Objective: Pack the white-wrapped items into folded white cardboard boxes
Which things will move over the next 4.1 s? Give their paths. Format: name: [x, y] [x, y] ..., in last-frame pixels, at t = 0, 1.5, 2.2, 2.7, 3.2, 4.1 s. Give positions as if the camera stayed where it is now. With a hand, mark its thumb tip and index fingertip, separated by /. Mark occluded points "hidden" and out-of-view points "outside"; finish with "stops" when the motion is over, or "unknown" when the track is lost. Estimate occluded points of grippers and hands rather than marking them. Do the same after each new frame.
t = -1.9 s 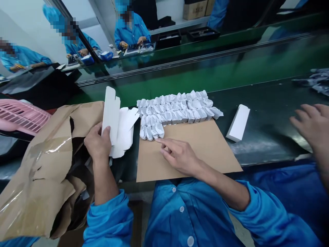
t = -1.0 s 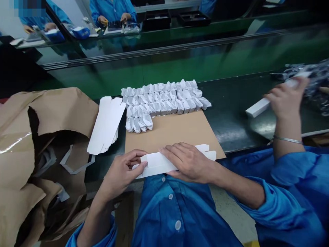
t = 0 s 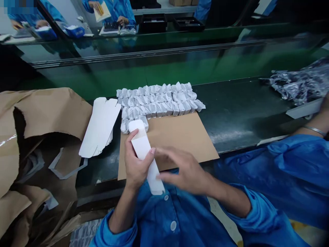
white cardboard box: [146, 156] [156, 176] [158, 185] [140, 161] [138, 159] [118, 152]
white-wrapped item: [145, 123] [145, 123] [145, 123] [145, 123] [145, 123] [152, 123]
left hand: [156, 146]/[138, 131] [164, 166]/[152, 140] [166, 170]/[157, 144] [123, 142]/[114, 138] [139, 168]/[133, 147] [123, 162]/[112, 149]
right hand: [152, 174]/[151, 145] [158, 155]/[155, 153] [160, 167]/[156, 162] [162, 173]/[157, 148] [154, 166]/[150, 162] [153, 132]/[146, 134]

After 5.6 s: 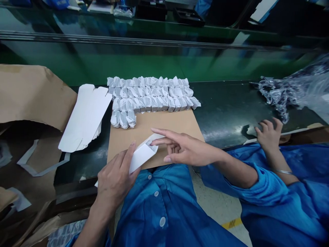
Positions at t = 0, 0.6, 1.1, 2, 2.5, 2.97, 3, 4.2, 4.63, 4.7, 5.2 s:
white cardboard box: [135, 159] [147, 161] [184, 129] [216, 117] hidden hidden hidden hidden hidden hidden hidden
white cardboard box: hidden hidden hidden [152, 156] [158, 157] [151, 153] [153, 145] [149, 168] [149, 174] [149, 174] [145, 177]
left hand: [136, 160]/[135, 143] [144, 161]/[144, 145] [139, 132]/[113, 107] [124, 154]/[122, 144] [129, 160]/[132, 154] [119, 152]/[117, 144] [114, 149]/[111, 137] [157, 159]/[144, 142] [156, 162]/[140, 133] [156, 162]/[141, 133] [153, 165]/[140, 137]
right hand: [162, 164]/[148, 133] [170, 168]/[155, 132] [202, 122]/[193, 107] [158, 155]/[144, 146] [157, 168]/[148, 146] [167, 152]/[161, 140] [168, 149]/[164, 137] [148, 149]/[148, 144] [151, 151]/[147, 148] [151, 149]/[147, 147] [143, 166]/[138, 152]

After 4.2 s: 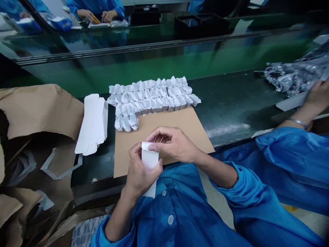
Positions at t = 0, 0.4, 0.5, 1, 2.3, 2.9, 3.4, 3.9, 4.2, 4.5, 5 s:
white cardboard box: [150, 167] [150, 172] [150, 172] [147, 176] [144, 161] [142, 155] [142, 157] [145, 157] [151, 160] [174, 137] [214, 104]
white-wrapped item: [134, 122] [134, 122] [134, 122] [134, 122] [159, 122] [169, 145] [163, 146] [166, 148] hidden hidden hidden
left hand: [159, 158]/[144, 143] [158, 162]/[140, 134] [158, 161]/[141, 134] [155, 164]/[140, 139] [139, 165]/[141, 150] [140, 163]/[138, 149] [142, 163]/[135, 150] [143, 164]/[137, 152] [147, 166]/[143, 154] [140, 155]/[131, 139] [88, 131]/[80, 129]
right hand: [146, 148]/[147, 144] [150, 150]/[146, 148] [150, 148]/[146, 147] [145, 165]/[138, 153] [160, 128]/[157, 118] [175, 151]/[165, 143] [167, 148]/[158, 139] [167, 141]/[162, 133] [163, 162]/[154, 137] [185, 126]/[181, 117] [216, 95]/[216, 94]

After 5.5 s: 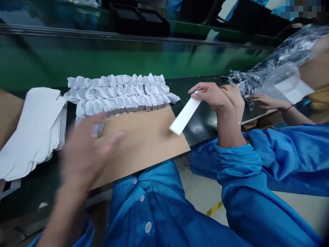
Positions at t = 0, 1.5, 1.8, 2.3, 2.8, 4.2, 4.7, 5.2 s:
white cardboard box: hidden [114, 163] [132, 163] [139, 165] [137, 129] [116, 181] [120, 183] [118, 186]
left hand: [117, 137]/[100, 114] [91, 175]/[92, 166] [103, 174]/[111, 164] [114, 174]/[121, 162] [77, 180]/[50, 153] [131, 179]/[110, 160] [134, 176]/[110, 154] [131, 174]/[103, 147]
right hand: [190, 97]/[188, 93] [125, 161]/[110, 147] [133, 171]/[117, 154] [140, 173]/[125, 158] [149, 146]/[150, 131] [118, 164]/[120, 151] [120, 164]/[122, 156] [117, 175]/[115, 167]

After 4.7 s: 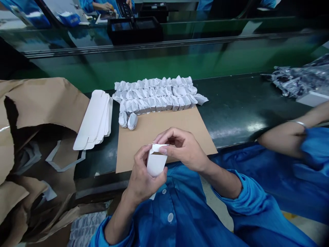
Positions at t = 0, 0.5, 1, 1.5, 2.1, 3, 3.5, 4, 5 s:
white cardboard box: [156, 167] [153, 169] [123, 156] [138, 146] [133, 147] [138, 150] [133, 158] [142, 158] [216, 120]
white-wrapped item: [132, 121] [132, 121] [132, 121] [128, 124] [154, 123] [157, 139] [160, 149] hidden hidden
white-wrapped item: [123, 119] [123, 119] [123, 119] [123, 119] [123, 119] [123, 119] [123, 119] [123, 119] [138, 130]
left hand: [163, 165]/[148, 142] [160, 164]/[142, 137] [112, 144]/[101, 138] [137, 153]/[134, 138] [130, 154]/[124, 144] [133, 157]/[131, 147] [133, 162]/[132, 154] [138, 163]/[138, 156] [141, 139]/[132, 117]
right hand: [159, 150]/[159, 145] [155, 159]/[153, 153] [138, 169]/[131, 141] [135, 122]/[130, 122] [162, 128]/[155, 119] [164, 141]/[156, 137] [169, 146]/[165, 143] [165, 155]/[157, 154] [136, 134]/[137, 120]

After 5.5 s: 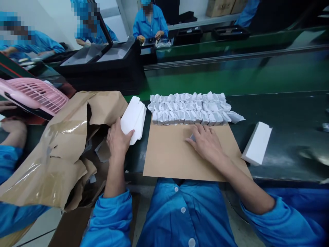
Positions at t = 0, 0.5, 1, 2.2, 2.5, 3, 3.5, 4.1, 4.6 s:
white cardboard box: [132, 118] [134, 121] [141, 115] [192, 173] [185, 146] [180, 169] [174, 170] [176, 177] [176, 176]
white-wrapped item: [195, 137] [202, 134] stops
left hand: [132, 130]/[119, 118] [130, 128]/[124, 122] [126, 128]/[123, 124] [158, 164]/[165, 164] [141, 158]/[135, 141] [184, 164]/[166, 139] [181, 168]/[176, 153] [182, 168]/[164, 139] [181, 167]/[169, 144]
right hand: [188, 138]/[191, 127] [154, 143]/[156, 133] [155, 126]/[158, 132] [195, 173]/[183, 160] [202, 158]/[198, 142] [188, 158]/[184, 143] [202, 133]/[192, 139] [179, 156]/[177, 156] [178, 165]/[173, 154]

